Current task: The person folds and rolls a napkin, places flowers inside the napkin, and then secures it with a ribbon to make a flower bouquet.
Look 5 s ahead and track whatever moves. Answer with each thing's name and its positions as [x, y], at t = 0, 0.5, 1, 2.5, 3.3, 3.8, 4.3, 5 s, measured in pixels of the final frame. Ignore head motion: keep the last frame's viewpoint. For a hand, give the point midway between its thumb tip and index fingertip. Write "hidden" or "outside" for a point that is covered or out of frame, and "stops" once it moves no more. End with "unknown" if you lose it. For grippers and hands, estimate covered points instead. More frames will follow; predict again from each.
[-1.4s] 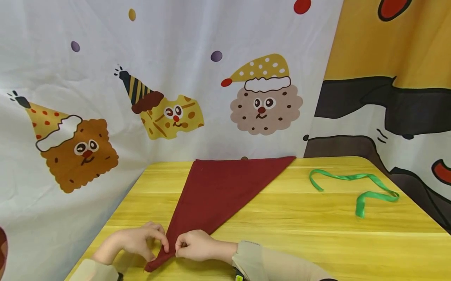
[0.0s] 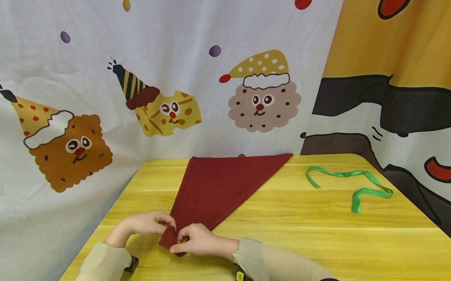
left hand: [171, 236] [163, 244] [175, 239] [171, 246] [168, 246] [168, 244] [170, 241] [178, 228]
right hand: [177, 252] [177, 251] [185, 229] [191, 244] [191, 242] stops

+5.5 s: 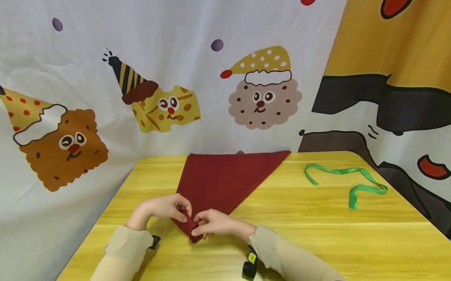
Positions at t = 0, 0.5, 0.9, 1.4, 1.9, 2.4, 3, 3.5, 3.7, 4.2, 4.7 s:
left hand: [187, 222] [192, 220] [194, 220] [194, 217] [187, 214] [189, 216] [186, 221] [189, 230] [188, 232] [190, 232] [195, 222]
right hand: [194, 233] [200, 229] [200, 224] [204, 227] [205, 228] [204, 230] [203, 233] [205, 233] [205, 233] [202, 234] [199, 234]

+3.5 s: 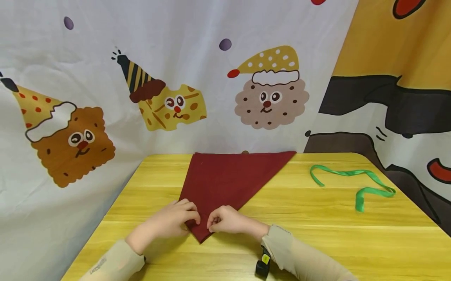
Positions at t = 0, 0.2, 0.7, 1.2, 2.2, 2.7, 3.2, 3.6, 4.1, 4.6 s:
left hand: [194, 229] [194, 231] [196, 231] [201, 222] [208, 213] [212, 217] [216, 223] [217, 226] [214, 219] [213, 214]
right hand: [210, 232] [210, 232] [207, 233] [205, 233] [219, 217] [221, 214] [226, 211] [223, 213] [225, 219] [225, 219]

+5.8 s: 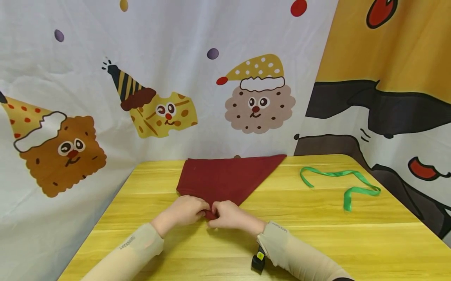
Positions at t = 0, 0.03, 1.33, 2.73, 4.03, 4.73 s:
dark red cloth napkin: [216, 184] [216, 184] [220, 181] [226, 180] stops
left hand: [207, 215] [207, 215] [213, 204] [225, 194] [221, 201] [221, 199]
right hand: [212, 222] [213, 222] [221, 211] [230, 202] [232, 207] [228, 210]

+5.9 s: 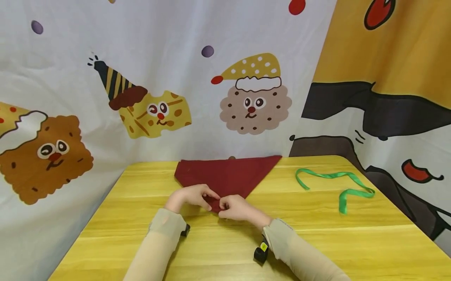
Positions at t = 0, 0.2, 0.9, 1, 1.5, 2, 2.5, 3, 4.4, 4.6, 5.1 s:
dark red cloth napkin: [223, 180] [223, 180] [224, 179] [224, 179] [227, 178] [230, 177] [231, 177] stops
left hand: [216, 205] [215, 205] [216, 202] [215, 202] [220, 196] [226, 190] [227, 187] [229, 187] [232, 196] stops
right hand: [224, 214] [224, 213] [226, 209] [226, 209] [232, 202] [236, 197] [239, 196] [242, 196] [245, 198] [244, 198] [236, 207]

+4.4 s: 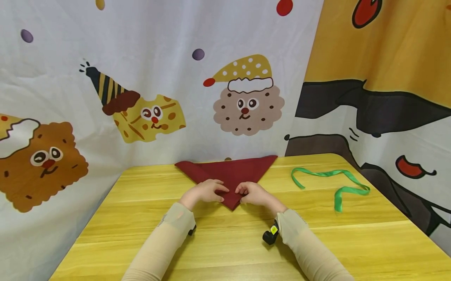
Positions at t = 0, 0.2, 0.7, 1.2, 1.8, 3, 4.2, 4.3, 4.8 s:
left hand: [227, 197] [226, 197] [226, 198] [225, 199] [225, 199] [224, 200] [226, 191] [227, 190] [231, 187]
right hand: [240, 198] [239, 199] [231, 208] [232, 204] [233, 204] [237, 205] [237, 196] [238, 195] [243, 194]

